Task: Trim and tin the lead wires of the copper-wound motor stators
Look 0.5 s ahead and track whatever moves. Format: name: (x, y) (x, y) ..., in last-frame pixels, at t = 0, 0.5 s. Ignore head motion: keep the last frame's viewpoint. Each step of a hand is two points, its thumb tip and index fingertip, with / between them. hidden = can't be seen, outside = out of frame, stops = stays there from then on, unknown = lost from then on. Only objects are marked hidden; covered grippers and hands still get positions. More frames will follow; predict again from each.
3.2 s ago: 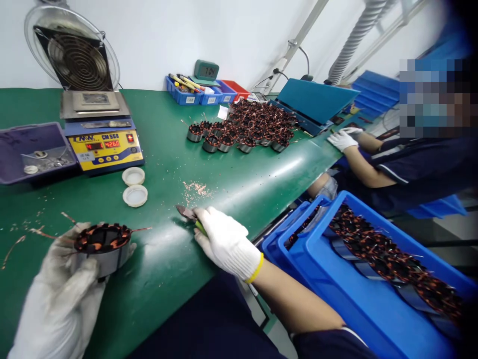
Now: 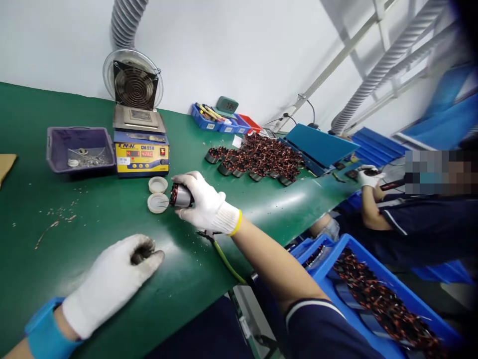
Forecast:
copper-wound motor stator: (181, 195) (166, 195)
right hand: (181, 213)/(171, 182) (173, 209)/(156, 184)

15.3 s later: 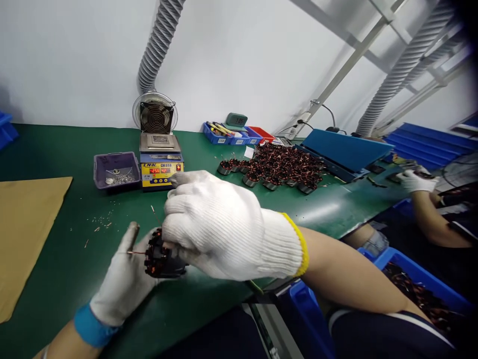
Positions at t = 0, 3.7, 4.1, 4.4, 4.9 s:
copper-wound motor stator: (164, 255) (163, 254) (179, 273) (178, 281) (182, 288)
left hand: (149, 223)/(175, 231) (142, 230)/(172, 235) unknown
right hand: (173, 244)/(184, 243) (160, 287)/(176, 229) (167, 307)/(174, 261) (170, 320)/(180, 281) (180, 332)/(183, 292)

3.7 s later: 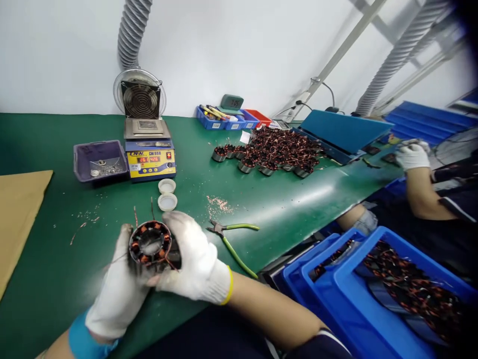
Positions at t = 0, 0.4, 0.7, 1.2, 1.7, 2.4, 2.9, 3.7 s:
copper-wound motor stator: (152, 247) (169, 265) (169, 274) (172, 281) (181, 264) (192, 226) (183, 223) (173, 190)
right hand: (149, 282)/(165, 221) (156, 301)/(164, 254) (160, 313)/(171, 273) (171, 324)/(175, 284) (173, 301)/(178, 259) (186, 249)/(187, 212) (183, 245)/(170, 202) (171, 202)/(175, 192)

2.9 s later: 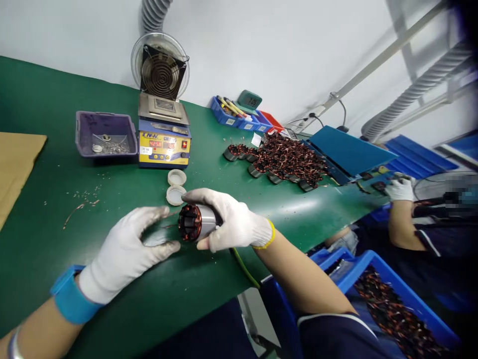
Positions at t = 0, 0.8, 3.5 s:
copper-wound motor stator: (196, 222) (186, 182) (156, 73)
left hand: (178, 238)/(166, 209) (167, 222)/(154, 198) (161, 215)/(155, 201)
right hand: (197, 247)/(183, 196) (183, 195)/(186, 185) (154, 80)/(161, 88)

